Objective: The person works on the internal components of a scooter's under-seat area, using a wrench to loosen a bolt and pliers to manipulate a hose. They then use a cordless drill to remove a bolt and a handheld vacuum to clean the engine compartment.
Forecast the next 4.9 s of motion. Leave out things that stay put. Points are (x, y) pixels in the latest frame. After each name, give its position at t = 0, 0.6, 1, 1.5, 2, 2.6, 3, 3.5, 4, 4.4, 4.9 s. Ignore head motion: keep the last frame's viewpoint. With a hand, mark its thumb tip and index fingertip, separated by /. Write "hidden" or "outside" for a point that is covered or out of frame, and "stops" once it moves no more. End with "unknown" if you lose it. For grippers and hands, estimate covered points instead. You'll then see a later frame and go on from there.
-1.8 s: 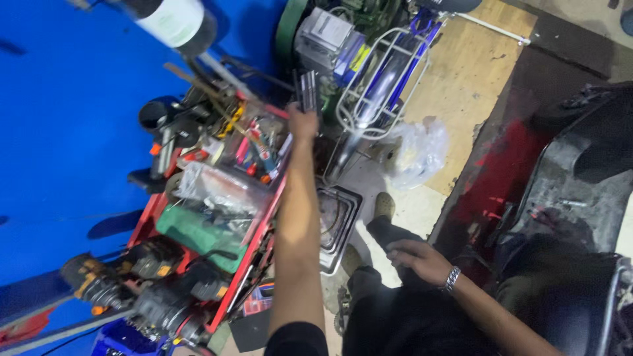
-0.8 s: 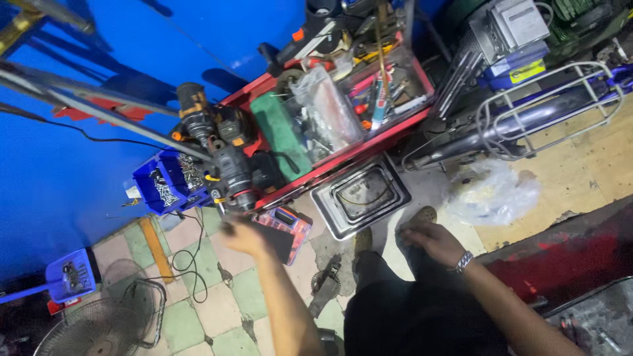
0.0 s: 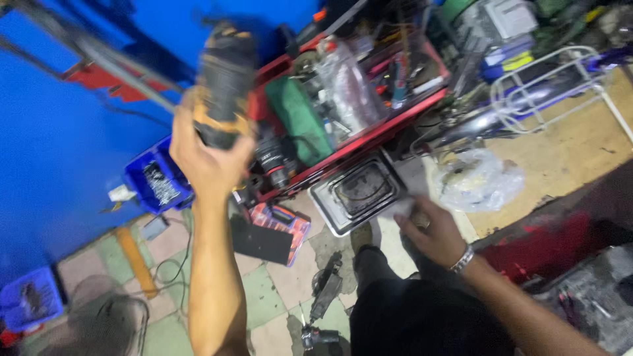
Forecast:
black and orange cordless impact wrench: (226, 89) (393, 242) (429, 245) (490, 274) (559, 335) outside outside outside outside outside outside
long socket extension bar: hidden hidden hidden (353, 203) (522, 245) outside hidden hidden hidden hidden hidden
left hand: (247, 122)/(201, 90) (224, 178)/(223, 177) (202, 147)/(196, 147) (313, 195)/(308, 184) (563, 224)/(554, 210) outside outside outside outside outside outside
right hand: (398, 220)/(405, 200) (374, 257)/(374, 245) (407, 258)/(407, 247) (459, 279)/(464, 267) (526, 326)/(542, 305) outside outside outside outside outside outside

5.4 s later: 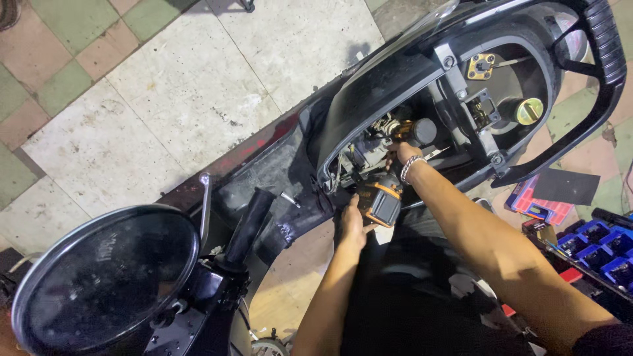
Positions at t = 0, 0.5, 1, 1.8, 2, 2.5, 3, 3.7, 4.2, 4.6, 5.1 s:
black and orange cordless impact wrench: (404, 155) (404, 160) (400, 160) (409, 173) (407, 172) (407, 169) (413, 172) (445, 242) (382, 255) (345, 240) (341, 239)
long socket extension bar: hidden hidden hidden (386, 148) (386, 149) (387, 148) (392, 152) (358, 233) (336, 286) (317, 249) (314, 247)
left hand: (355, 193)/(362, 196) (371, 147)/(365, 144) (371, 136)/(366, 131) (371, 144)/(369, 144) (371, 139)/(368, 136) (373, 151)/(380, 147) (375, 152)/(375, 153) (395, 229)/(401, 241) (381, 273)/(381, 282) (347, 238)/(344, 251) (339, 241)/(339, 254)
right hand: (389, 145)/(390, 150) (388, 152)/(387, 156) (390, 154)/(388, 160) (399, 164)/(396, 168) (396, 163)/(394, 168) (396, 163)/(395, 165) (401, 165)/(398, 169) (431, 243)/(421, 241) (391, 257)/(381, 250) (393, 257)/(391, 244) (388, 253)/(386, 243)

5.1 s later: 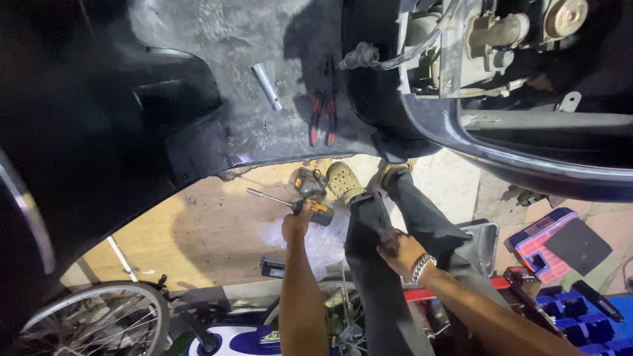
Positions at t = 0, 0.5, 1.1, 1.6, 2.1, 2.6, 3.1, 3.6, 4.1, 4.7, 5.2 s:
left hand: (308, 202)/(298, 220) (291, 139)/(285, 131) (577, 90)/(569, 71) (589, 63)/(574, 56) (582, 63)/(561, 56) (470, 79)/(462, 86) (459, 80)/(454, 78) (475, 79)/(468, 79) (492, 77)/(488, 81) outside outside
right hand: (381, 249)/(383, 233) (383, 267)/(381, 244) (552, 40)/outside (493, 50)/(487, 28) (499, 61)/(497, 28) (487, 45)/(487, 25) (493, 51)/(493, 41) (509, 51)/(504, 37) (523, 57)/(509, 32) outside outside

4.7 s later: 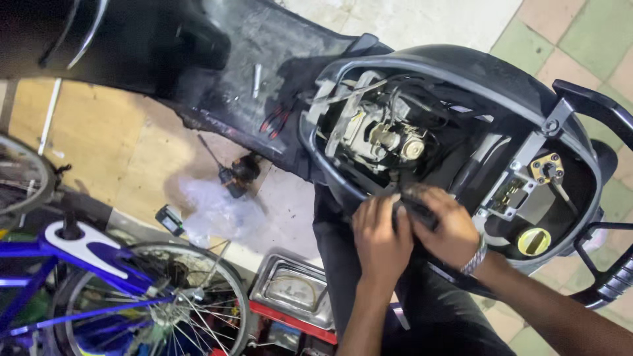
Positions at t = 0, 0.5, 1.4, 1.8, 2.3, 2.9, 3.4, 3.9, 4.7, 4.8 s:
left hand: (402, 209)/(395, 197) (328, 352)/(321, 340) outside outside outside outside outside/(61, 351) outside outside outside
right hand: (412, 219)/(412, 193) outside/(340, 331) outside outside outside outside (124, 311)/(118, 290) outside outside outside

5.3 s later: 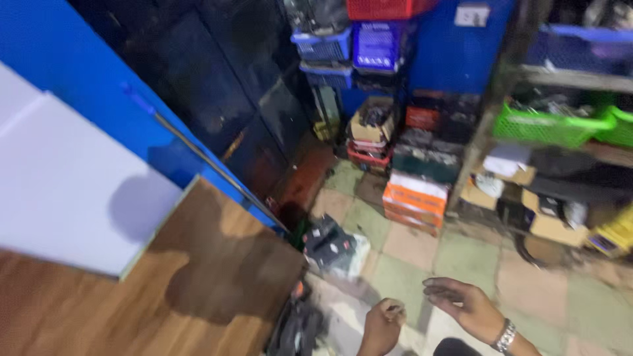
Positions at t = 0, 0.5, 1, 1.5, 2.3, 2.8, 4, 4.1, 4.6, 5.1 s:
thin yellowish hose: hidden hidden outside (221, 21) (312, 157) (285, 270) hidden hidden hidden hidden
left hand: (402, 316)/(401, 310) (345, 136)/(345, 136) (218, 2)/(216, 8) (232, 55)/(239, 60) (354, 177)/(367, 174) (451, 355)/(449, 343) unknown
right hand: (436, 301)/(430, 287) (382, 129)/(379, 128) (325, 62)/(323, 65) (293, 57)/(291, 61) (321, 155)/(324, 162) (299, 276)/(302, 278) outside unknown

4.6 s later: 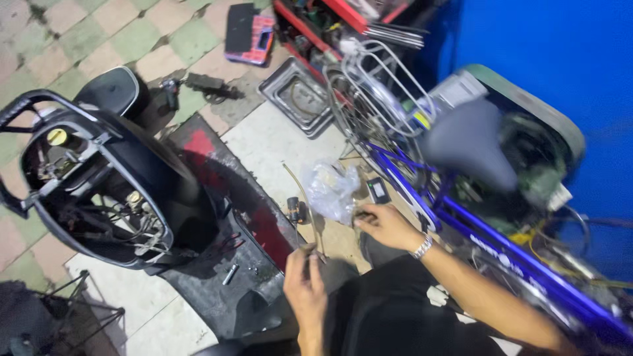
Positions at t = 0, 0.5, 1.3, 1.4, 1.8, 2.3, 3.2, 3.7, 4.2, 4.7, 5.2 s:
thin yellowish hose: (309, 208) (220, 117) (260, 68) (261, 71) (264, 78) (255, 69) outside (19, 7) (21, 1) (22, 7) outside
orange and black spray can with red straw: hidden hidden hidden hidden hidden (319, 85) (76, 0) outside outside outside outside
left hand: (313, 254)/(311, 246) (230, 117)/(230, 115) (259, 76)/(262, 77) (261, 79)/(264, 80) (262, 84)/(264, 84) (256, 73)/(258, 73) (40, 1)/(49, 3) outside outside (13, 4)/(9, 3) (1, 3)/outside
right hand: (356, 224)/(355, 214) (301, 134)/(301, 131) (350, 99)/(353, 101) (357, 101)/(359, 103) (359, 102)/(360, 105) (321, 83)/(319, 86) outside/(89, 7) outside outside outside outside/(30, 9)

